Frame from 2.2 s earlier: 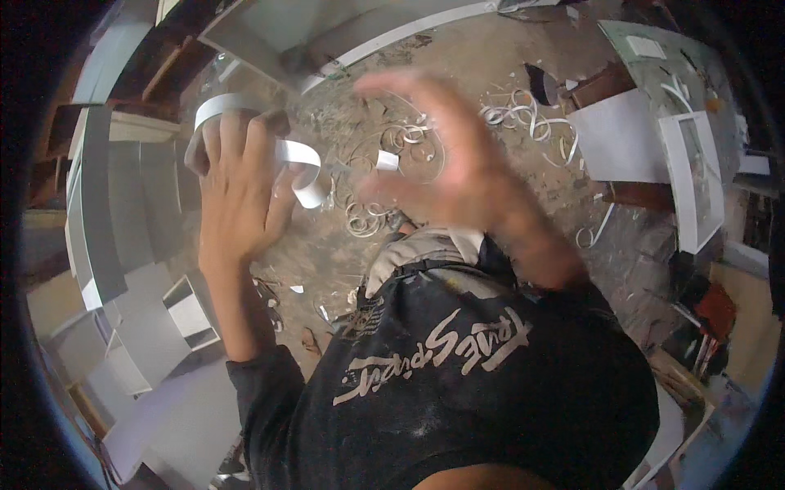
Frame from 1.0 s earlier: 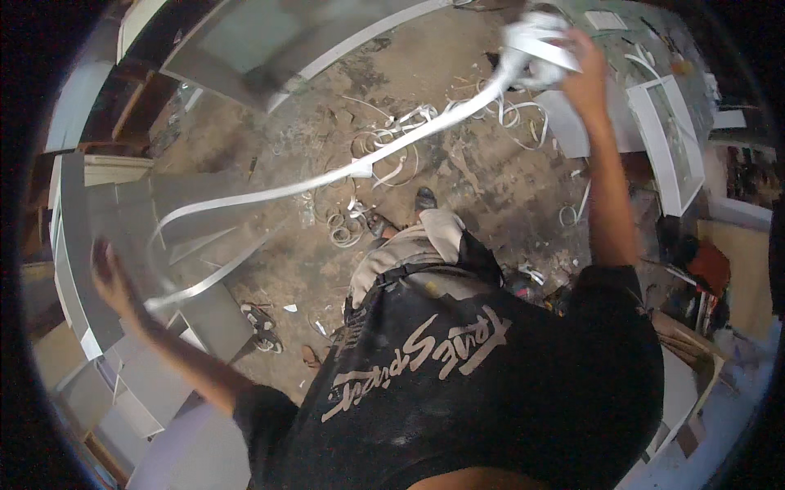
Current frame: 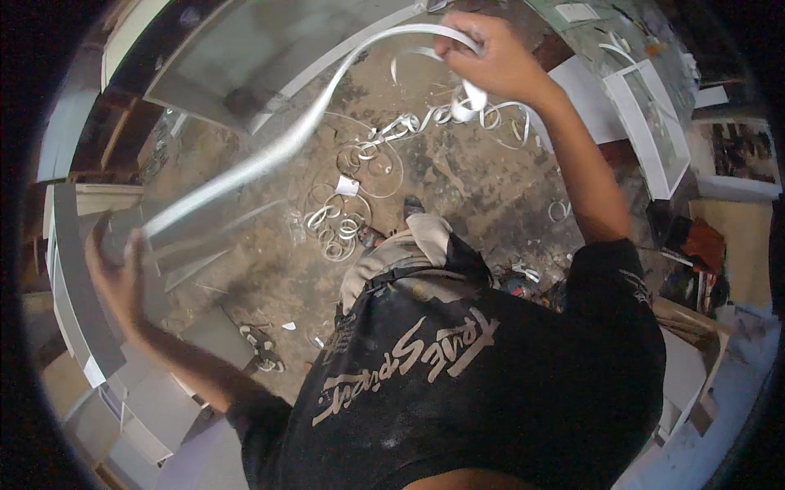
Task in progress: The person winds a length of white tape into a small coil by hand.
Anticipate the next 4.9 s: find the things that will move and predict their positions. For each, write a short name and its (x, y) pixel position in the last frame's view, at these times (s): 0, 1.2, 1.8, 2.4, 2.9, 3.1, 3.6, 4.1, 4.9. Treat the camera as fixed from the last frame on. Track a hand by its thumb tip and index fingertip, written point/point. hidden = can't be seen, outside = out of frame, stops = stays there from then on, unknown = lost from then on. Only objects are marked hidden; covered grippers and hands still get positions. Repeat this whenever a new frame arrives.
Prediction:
white tape strip: (325, 98) (310, 109) (321, 120) (295, 144) (231, 91) (389, 62) (344, 80) (291, 138) (366, 102)
left hand: (132, 230)/(106, 217) (114, 167)/(114, 163) (168, 180)/(149, 182) (242, 157)/(221, 140) (217, 158)/(206, 145) (227, 180)/(227, 158) (183, 177)/(180, 171) (267, 151)/(265, 149) (141, 238)/(131, 218)
right hand: (447, 58)/(440, 48) (459, 110)/(472, 102) (496, 105)/(520, 57) (318, 204)/(318, 80) (416, 119)/(404, 140) (540, 37)/(545, 41) (563, 84)/(554, 99) (315, 170)/(300, 95) (552, 91)/(558, 90)

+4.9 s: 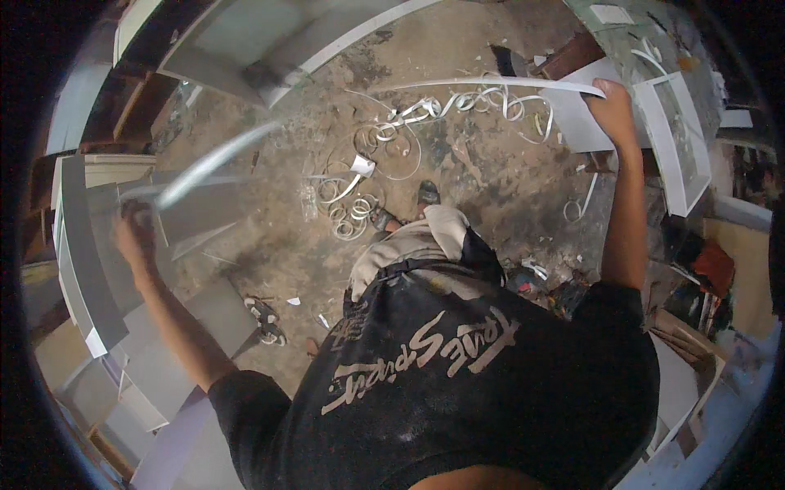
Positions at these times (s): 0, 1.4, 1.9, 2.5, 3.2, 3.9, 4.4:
white tape strip: (386, 88) (487, 196) (474, 149) (456, 110) (450, 69) (438, 127) (420, 197)
left hand: (147, 218)/(137, 198) (472, 238)/(475, 231) (504, 181)/(481, 116) (537, 168)/(490, 106) (479, 82)/(408, 56) (456, 150)/(391, 129) (448, 220)/(420, 199)
right hand: (582, 93)/(587, 92) (497, 152)/(489, 160) (467, 129)/(451, 103) (471, 100)/(445, 100) (488, 84)/(454, 84) (456, 149)/(445, 147) (429, 175)/(423, 180)

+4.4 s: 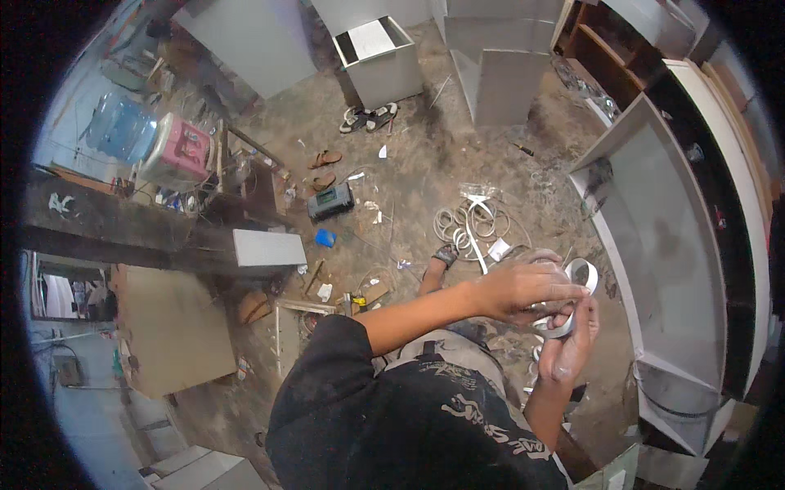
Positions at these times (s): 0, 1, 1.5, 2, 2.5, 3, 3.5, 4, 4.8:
white tape strip: (574, 292) (586, 339) (591, 319) (606, 362) (607, 365) (607, 379) (599, 390) (607, 380) (612, 364)
left hand: (549, 312)/(585, 291) (589, 325)/(608, 298) (587, 307)/(602, 272) (562, 331)/(604, 326) (587, 373)/(625, 321) (610, 373)/(634, 338) (618, 373)/(620, 366) (614, 377)/(628, 355) (625, 358)/(629, 350)
right hand: (586, 301)/(579, 296) (601, 333)/(597, 328) (577, 351)/(586, 327) (617, 371)/(619, 366) (600, 376)/(640, 367) (610, 371)/(627, 366) (608, 377)/(622, 379) (625, 387)/(616, 382) (616, 375)/(603, 367)

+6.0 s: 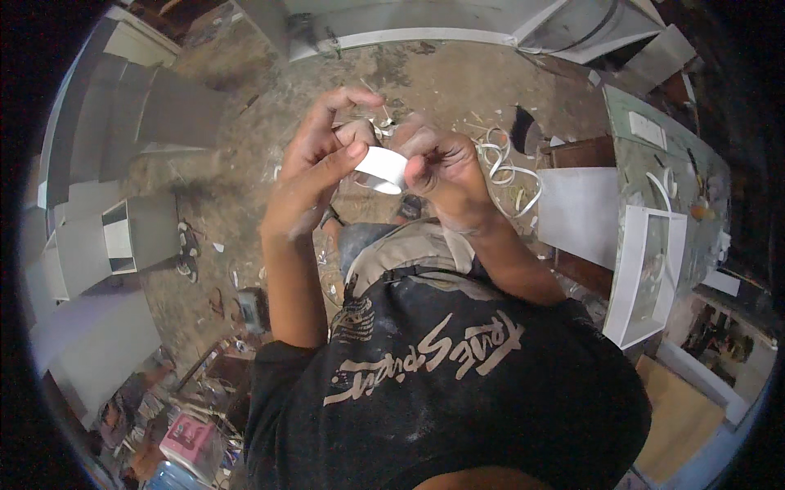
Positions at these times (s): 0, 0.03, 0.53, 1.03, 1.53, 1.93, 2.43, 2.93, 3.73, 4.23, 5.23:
white tape strip: (381, 168) (381, 171) (384, 171) (385, 175) (384, 183) (384, 186) (374, 189) (297, 192) (241, 186) (223, 190) (231, 177)
left hand: (368, 146)/(374, 97) (367, 145)/(371, 96) (370, 158)/(376, 99) (374, 166)/(374, 99) (370, 173)/(369, 99) (371, 181)/(368, 99) (365, 187)/(371, 107) (296, 194)/(310, 118) (224, 198)/(240, 125) (209, 202)/(233, 124) (212, 190)/(233, 108)
right hand: (400, 172)/(395, 176) (401, 174)/(395, 178) (406, 179)/(402, 187) (406, 183)/(399, 186) (407, 181)/(397, 191) (416, 190)/(405, 193) (414, 190)/(397, 191) (311, 196)/(324, 183) (257, 173)/(263, 180) (229, 179)/(235, 178) (249, 153)/(234, 158)

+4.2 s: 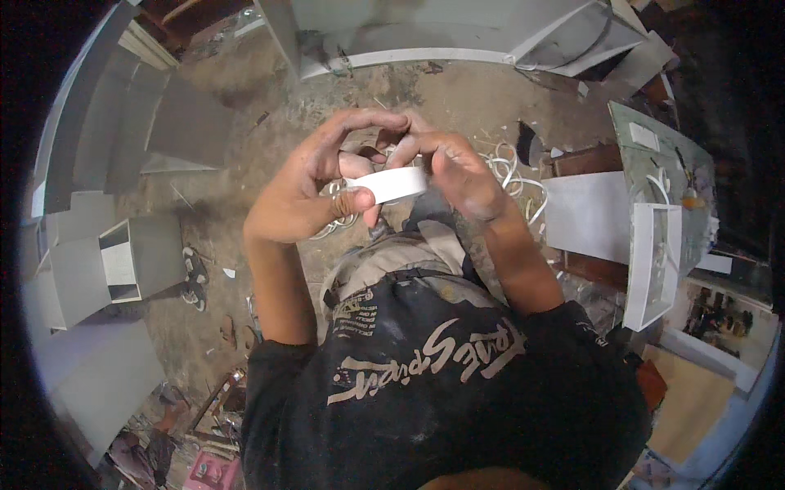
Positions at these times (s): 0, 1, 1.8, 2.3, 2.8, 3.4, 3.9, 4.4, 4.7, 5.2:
white tape strip: (390, 185) (402, 172) (416, 173) (422, 118) (418, 103) (405, 132) (382, 137) (405, 169) (417, 200) (450, 184)
left hand: (385, 195)/(391, 114) (401, 180)/(393, 96) (409, 183)/(406, 93) (416, 138)/(389, 69) (406, 141)/(380, 65) (376, 139)/(349, 83) (342, 149)/(321, 84) (398, 155)/(389, 84) (442, 217)/(447, 127) (404, 140)/(412, 114)
right hand: (421, 171)/(397, 174) (430, 148)/(401, 152) (438, 154)/(419, 163) (457, 160)/(473, 119) (412, 160)/(434, 141) (456, 163)/(449, 140) (482, 130)/(477, 116) (428, 141)/(402, 165) (412, 184)/(397, 183) (422, 163)/(419, 147)

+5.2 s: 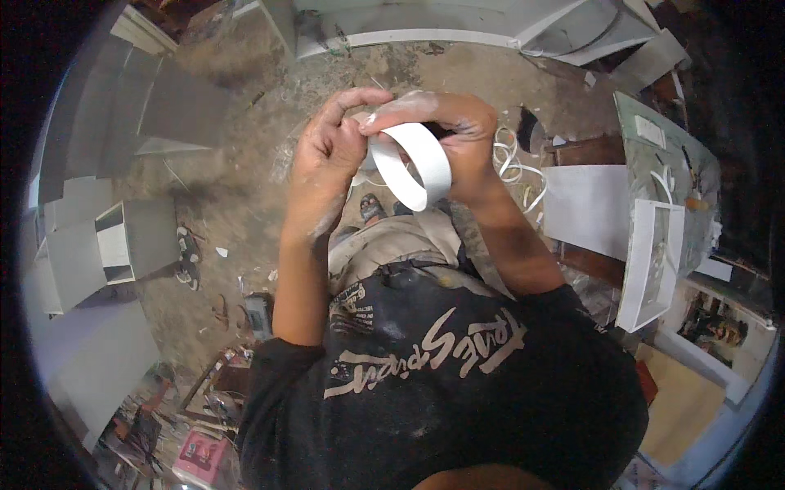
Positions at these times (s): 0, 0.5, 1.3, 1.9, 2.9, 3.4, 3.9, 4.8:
white tape strip: (411, 165) (413, 179) (395, 121) (379, 138) (343, 139) (340, 170) (349, 165) (352, 168)
left hand: (355, 118)/(377, 91) (384, 147)/(385, 76) (368, 124)/(375, 85) (360, 128)/(362, 86) (305, 120)/(317, 82) (329, 133)/(333, 92) (322, 129)/(339, 91) (307, 103)/(362, 105)
right hand: (380, 143)/(375, 126) (404, 148)/(391, 120) (412, 120)/(441, 64) (399, 155)/(406, 130) (356, 172)/(338, 148) (347, 177)/(341, 175) (346, 198)/(338, 180) (353, 183)/(357, 186)

